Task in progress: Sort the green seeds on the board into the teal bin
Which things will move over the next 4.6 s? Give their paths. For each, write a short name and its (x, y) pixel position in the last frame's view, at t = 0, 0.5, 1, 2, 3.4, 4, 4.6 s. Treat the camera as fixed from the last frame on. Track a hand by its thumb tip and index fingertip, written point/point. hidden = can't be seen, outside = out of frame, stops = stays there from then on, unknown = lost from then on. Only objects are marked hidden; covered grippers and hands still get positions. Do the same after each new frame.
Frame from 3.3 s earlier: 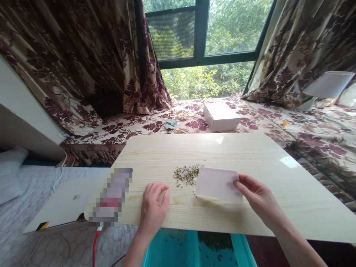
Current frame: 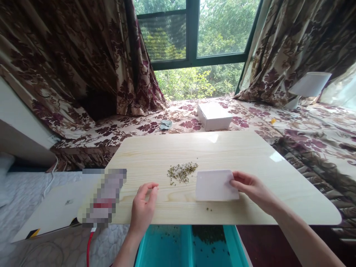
white plastic scraper: (216, 185) (222, 209) (225, 182) (221, 175) (218, 175) (218, 178) (216, 180)
left hand: (156, 187)/(157, 185) (157, 187)/(159, 186) (147, 165)/(148, 163) (159, 186)/(161, 185) stops
right hand: (229, 179)/(226, 180) (237, 200)/(232, 197) (237, 183)/(237, 178) (233, 174)/(234, 171) (231, 169)/(228, 168) (231, 173)/(227, 171) (229, 174)/(225, 171)

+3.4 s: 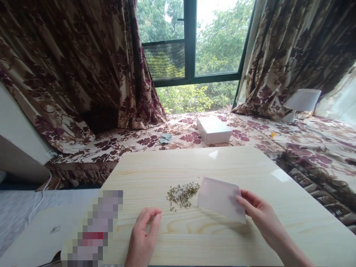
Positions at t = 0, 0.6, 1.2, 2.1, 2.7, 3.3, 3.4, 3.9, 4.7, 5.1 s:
white plastic scraper: (221, 199) (221, 203) (220, 205) (212, 194) (212, 200) (212, 198) (214, 197) (212, 198) (210, 201) (193, 202)
right hand: (235, 193)/(231, 191) (235, 197)/(231, 194) (233, 198)/(229, 194) (225, 190)/(222, 187) (223, 192)/(222, 190) (225, 191)/(222, 189) (226, 191)/(223, 190) (224, 191)/(220, 189) (221, 192)/(218, 191) (204, 191)/(201, 191)

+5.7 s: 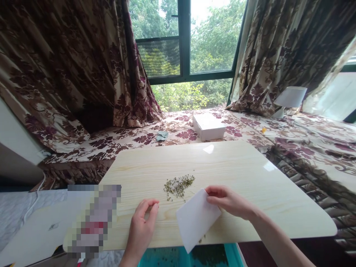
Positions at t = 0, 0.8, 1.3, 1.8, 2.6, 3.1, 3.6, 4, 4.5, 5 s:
white plastic scraper: (198, 218) (203, 185) (204, 187) (198, 188) (221, 196) (213, 189) (197, 212) (187, 238) (199, 184) (199, 186)
right hand: (205, 197)/(204, 199) (215, 178)/(212, 178) (216, 180)/(212, 180) (210, 180)/(205, 180) (237, 194)/(232, 191) (225, 188)/(225, 185) (212, 207)/(209, 204) (206, 227)/(200, 222) (213, 183)/(211, 181) (214, 183)/(212, 181)

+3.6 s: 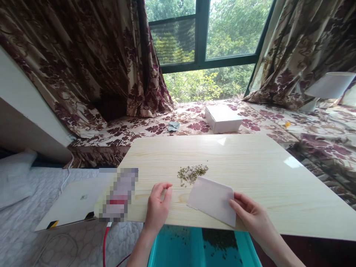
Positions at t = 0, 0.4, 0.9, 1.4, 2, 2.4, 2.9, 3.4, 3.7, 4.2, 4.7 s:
white plastic scraper: (212, 200) (203, 222) (215, 174) (215, 176) (197, 213) (223, 181) (221, 180) (218, 179) (228, 180) (226, 183) (224, 183)
right hand: (229, 198)/(224, 195) (222, 215)/(215, 210) (231, 174)/(227, 172) (232, 174)/(229, 173) (214, 205)/(208, 201) (240, 179)/(236, 177) (235, 175)/(231, 174) (232, 173)/(227, 173) (247, 176)/(241, 174) (241, 178)/(235, 177) (240, 178)/(235, 176)

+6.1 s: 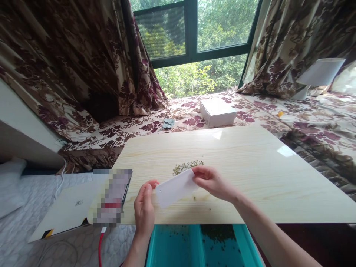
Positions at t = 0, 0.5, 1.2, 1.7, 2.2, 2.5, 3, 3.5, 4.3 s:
white plastic scraper: (176, 189) (158, 211) (167, 220) (190, 215) (220, 191) (228, 213) (216, 182) stops
left hand: (150, 184)/(155, 182) (135, 184)/(144, 182) (140, 184)/(147, 183) (152, 185)/(155, 183) (165, 186)/(165, 183) stops
right hand: (194, 180)/(187, 177) (178, 190)/(167, 190) (183, 191)/(172, 193) (207, 193)/(198, 192) (233, 183)/(227, 181) (240, 197)/(232, 195) (233, 179)/(228, 175) (229, 178)/(226, 176) (231, 179)/(225, 177)

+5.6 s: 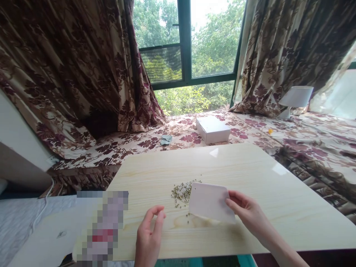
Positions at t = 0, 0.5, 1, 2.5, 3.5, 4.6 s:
white plastic scraper: (211, 202) (203, 200) (161, 241) (223, 220) (218, 205) (217, 208)
left hand: (164, 211)/(162, 208) (163, 211)/(163, 208) (138, 213)/(142, 211) (160, 208)/(160, 206) (163, 210)/(163, 206) (162, 210)/(163, 207)
right hand: (224, 196)/(220, 196) (214, 192)/(209, 192) (183, 214)/(173, 212) (233, 207)/(229, 207) (232, 203)/(229, 198) (231, 208)/(229, 202)

